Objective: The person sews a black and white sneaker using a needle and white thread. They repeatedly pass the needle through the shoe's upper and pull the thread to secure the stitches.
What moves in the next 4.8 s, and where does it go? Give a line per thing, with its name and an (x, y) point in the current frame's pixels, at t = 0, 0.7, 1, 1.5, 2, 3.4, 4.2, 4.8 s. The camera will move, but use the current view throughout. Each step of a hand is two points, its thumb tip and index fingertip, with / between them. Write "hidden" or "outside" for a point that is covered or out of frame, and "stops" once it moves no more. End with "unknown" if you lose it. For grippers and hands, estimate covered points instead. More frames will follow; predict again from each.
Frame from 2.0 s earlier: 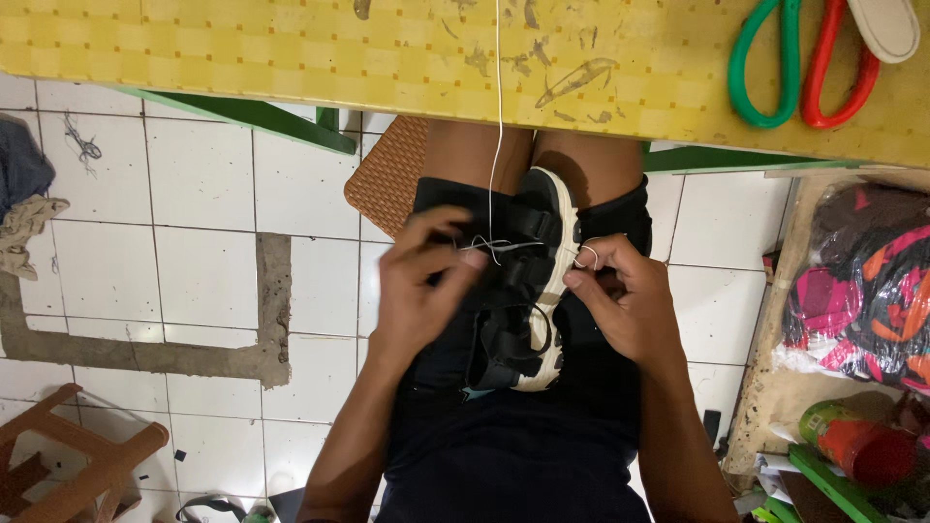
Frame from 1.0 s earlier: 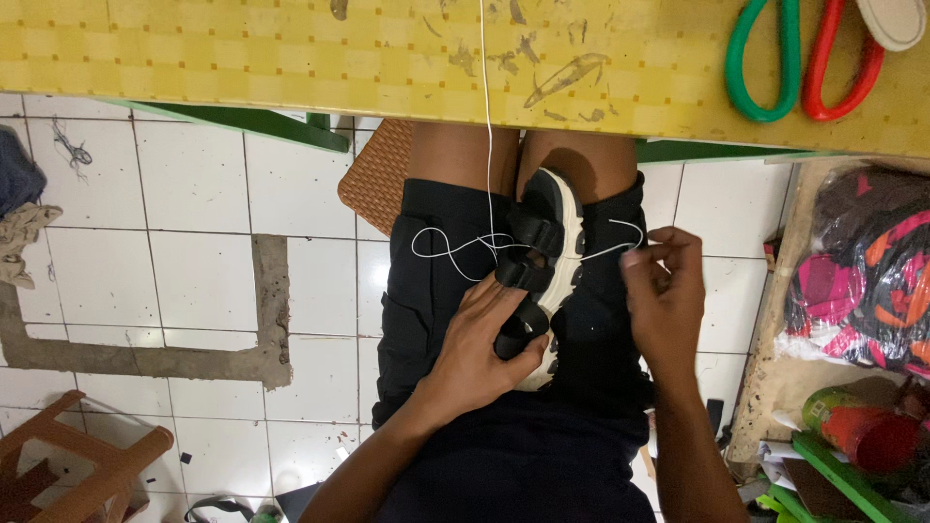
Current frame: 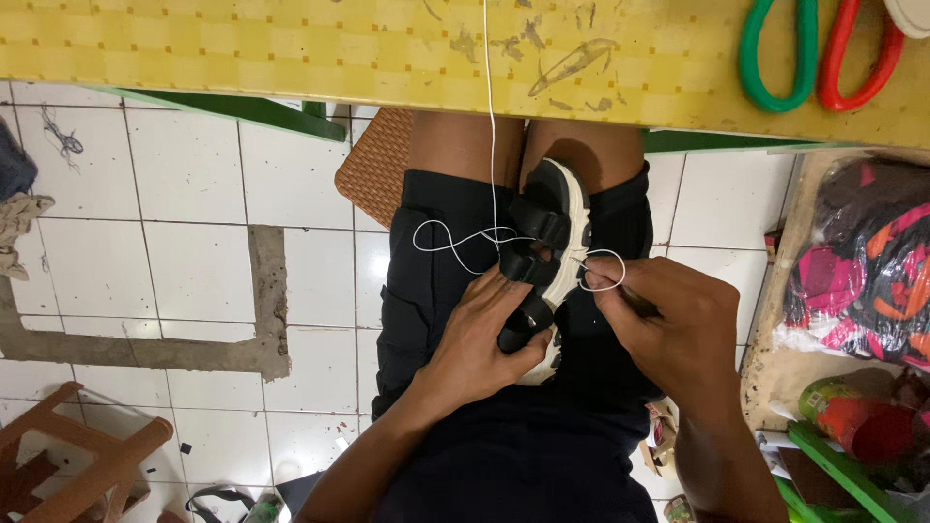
black sandal with white sole: (543, 267) (552, 263) (549, 259) (553, 258) (557, 260) (578, 275) stops
stitching awl with wooden handle: (625, 291) (623, 289) (620, 278) (620, 271) (617, 270) (644, 265) (640, 261) (638, 261)
left hand: (546, 334)/(548, 259) (550, 329)/(557, 260) (552, 325)/(550, 292) (548, 329)/(560, 292) (552, 330)/(564, 293) (584, 266)/(579, 290) (593, 254)/(607, 238) (592, 257)/(606, 244)
right hand: (594, 274)/(593, 267) (604, 261)/(607, 279) (605, 269)/(602, 252) (599, 266)/(587, 223) (600, 260)/(589, 226) (628, 245)/(635, 254) (611, 248)/(615, 253) (612, 249)/(624, 267)

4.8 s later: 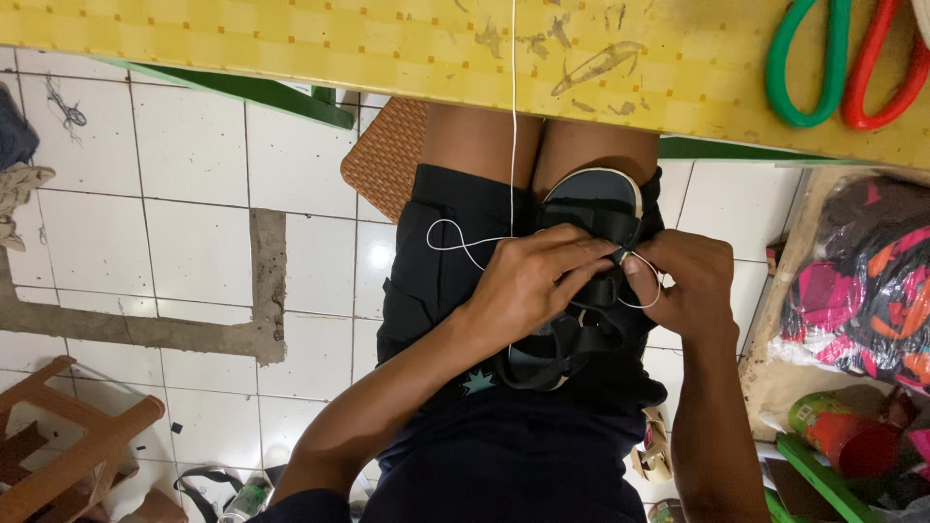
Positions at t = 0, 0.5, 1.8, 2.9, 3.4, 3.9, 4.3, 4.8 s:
black sandal with white sole: (581, 279) (584, 279) (573, 277) (571, 278) (583, 276) (590, 286) (557, 287) (544, 292)
stitching awl with wooden handle: (648, 267) (650, 265) (646, 262) (640, 266) (653, 264) (678, 262) (685, 331) (752, 258)
left hand: (604, 261)/(620, 249) (602, 261)/(620, 246) (578, 251)/(603, 235) (590, 254)/(600, 256) (605, 265)/(625, 248) (614, 270)/(633, 241) (574, 258)/(582, 259) (522, 276)/(562, 255)
right hand: (623, 253)/(633, 272) (626, 255)/(651, 258) (630, 261)/(638, 256) (626, 252)/(625, 256) (632, 252)/(648, 261) (667, 240)/(673, 257) (652, 340)/(665, 341) (713, 228)/(704, 235)

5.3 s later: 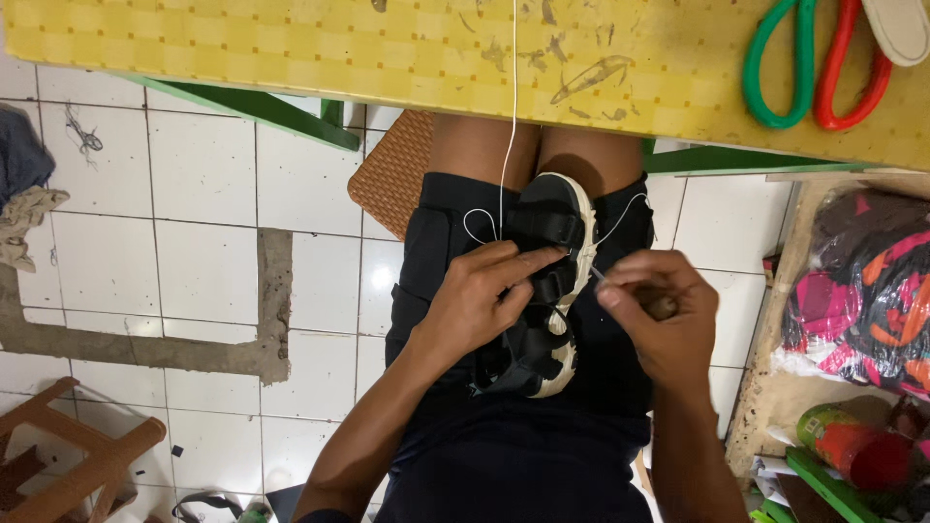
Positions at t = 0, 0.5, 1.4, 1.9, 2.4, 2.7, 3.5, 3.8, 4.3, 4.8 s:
black sandal with white sole: (543, 283) (549, 283) (534, 281) (535, 280) (533, 277) (532, 276) (522, 284) (557, 279) stops
stitching awl with wooden handle: (645, 299) (610, 299) (600, 302) (595, 294) (594, 298) (592, 297) (596, 300) (622, 303) (708, 275) (627, 298)
white thread: (497, 235) (504, 237) (505, 242) (503, 213) (508, 220) (508, 222) (498, 244) (500, 244) (512, 232) (520, 224)
left hand: (526, 268)/(563, 246) (533, 271)/(569, 254) (415, 235)/(431, 237) (503, 241)/(523, 246) (515, 257)/(542, 252) (516, 254)/(544, 253) (439, 249)/(405, 243) (586, 396)/(552, 295) (564, 349)/(546, 291) (554, 349)/(551, 283)
right hand: (596, 287)/(618, 264) (626, 294)/(600, 247) (550, 283)/(601, 310) (550, 289)/(585, 253) (545, 284)/(572, 288) (540, 285)/(565, 285) (545, 292)/(564, 267) (581, 291)/(602, 291) (680, 262)/(705, 230) (609, 290)/(597, 271)

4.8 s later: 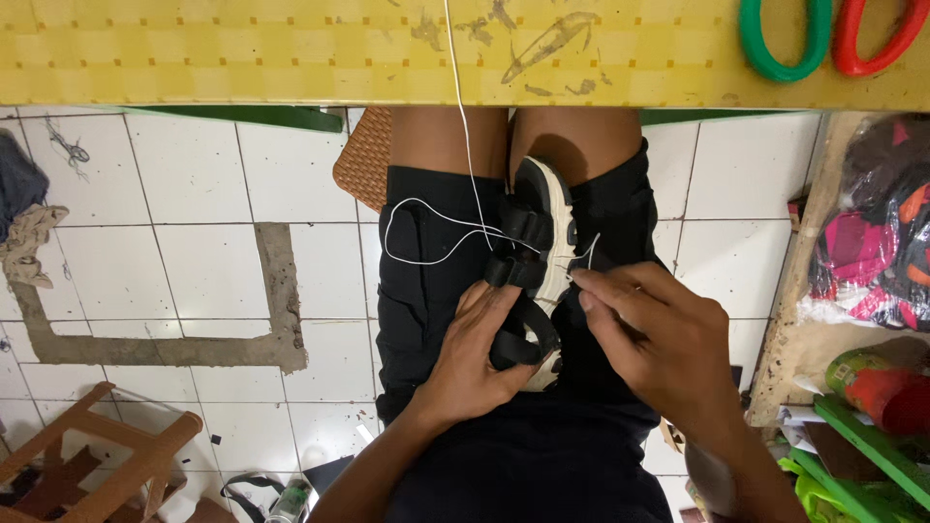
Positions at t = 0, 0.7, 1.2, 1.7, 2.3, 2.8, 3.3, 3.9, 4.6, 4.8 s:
black sandal with white sole: (535, 270) (538, 267) (543, 264) (557, 266) (576, 282) (582, 288) (581, 281) (581, 278) stops
stitching awl with wooden handle: (610, 302) (611, 299) (597, 268) (620, 278) (624, 299) (640, 303) (655, 291) stops
left hand: (540, 353)/(531, 281) (543, 354)/(534, 284) (546, 352)/(543, 279) (560, 361)/(555, 311) (564, 366)/(568, 339) (565, 376)/(573, 341) (571, 336)/(595, 324) (557, 338)/(596, 313) (570, 330)/(602, 310) (569, 333)/(601, 311)
right hand: (590, 293)/(575, 274) (593, 283)/(577, 268) (599, 275)/(574, 257) (598, 282)/(580, 228) (607, 306)/(604, 264) (619, 303)/(663, 318) (641, 290)/(657, 283) (645, 280)/(642, 294) (638, 275)/(636, 286) (636, 273)/(636, 285)

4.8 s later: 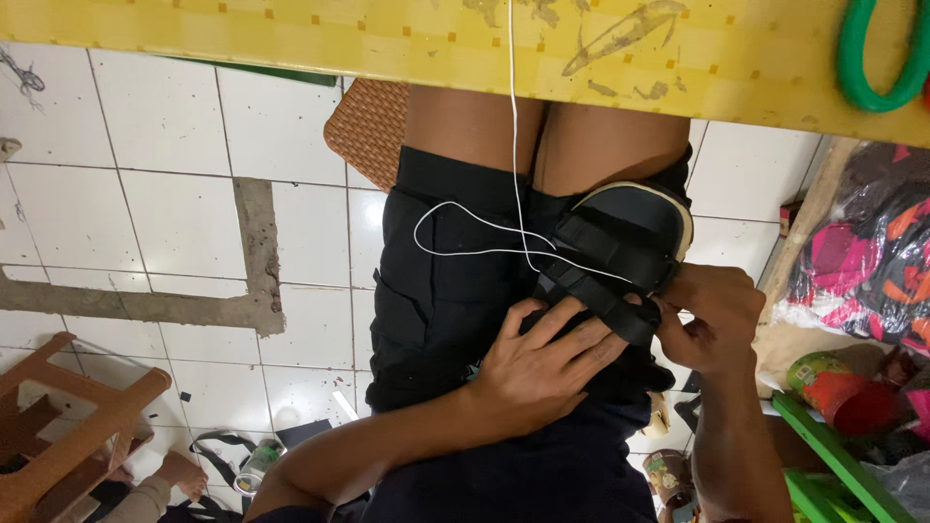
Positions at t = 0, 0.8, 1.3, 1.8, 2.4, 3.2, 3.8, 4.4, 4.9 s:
black sandal with white sole: (602, 285) (576, 296) (527, 327) (525, 319) (537, 325) (545, 329) (541, 329) (544, 327) (552, 308)
stitching awl with wooden handle: (677, 309) (657, 301) (619, 302) (619, 281) (630, 287) (627, 291) (616, 276) (616, 285) (636, 268)
white thread: (523, 241) (523, 241) (485, 236) (484, 219) (497, 210) (504, 217) (499, 233) stops
left hand: (588, 347)/(627, 331) (558, 406)/(564, 354) (518, 282)/(541, 263) (526, 262)/(554, 251) (538, 274)/(543, 277) (544, 270)/(567, 264) (552, 277)/(569, 274) (552, 282)/(570, 273) (548, 274)/(580, 266)
right hand: (662, 289)/(659, 301) (644, 301)/(643, 301) (594, 295)/(591, 295) (599, 275)/(597, 281) (607, 283)/(602, 280) (612, 289)/(606, 276) (601, 279)/(593, 281) (599, 274)/(598, 281) (611, 253)/(631, 262)

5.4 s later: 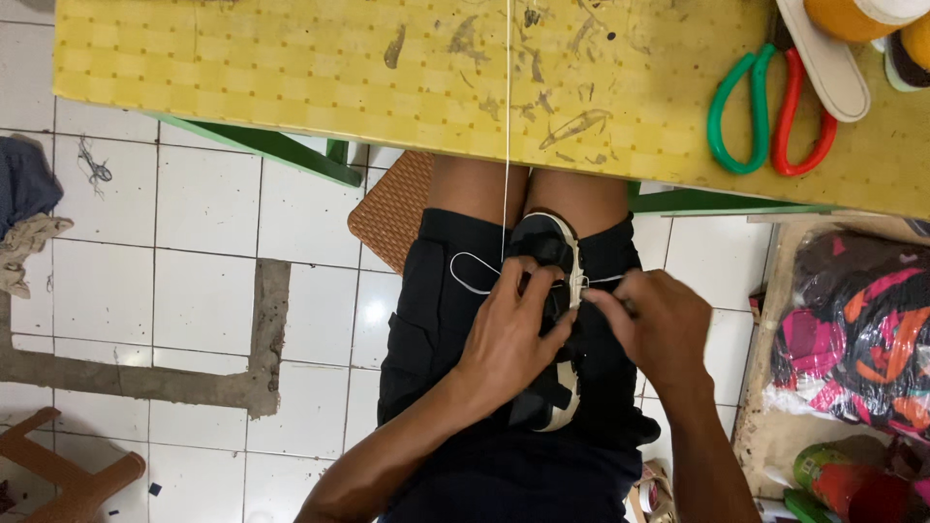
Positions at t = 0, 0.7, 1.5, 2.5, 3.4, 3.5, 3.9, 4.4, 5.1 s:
stitching awl with wooden handle: (625, 305) (613, 349) (630, 323) (589, 334) (583, 331) (582, 330) (579, 329) (581, 328) (602, 342)
white thread: (501, 264) (507, 257) (509, 259) (502, 280) (509, 258) (509, 261) (505, 263) (506, 269) (501, 283)
left hand: (568, 311)/(562, 272) (538, 291)/(560, 283) (522, 293)/(553, 279) (443, 273)/(456, 277) (512, 294)/(539, 283) (511, 295)/(538, 286) (506, 297)/(535, 289) (504, 299)/(535, 296) (562, 395)/(527, 330)
right hand: (584, 293)/(619, 298) (627, 296)/(618, 305) (607, 288)/(597, 283) (541, 324)/(589, 339) (544, 325)/(557, 325) (542, 324)/(559, 329) (541, 321)/(564, 324) (545, 323)/(566, 323) (564, 338)/(570, 333)

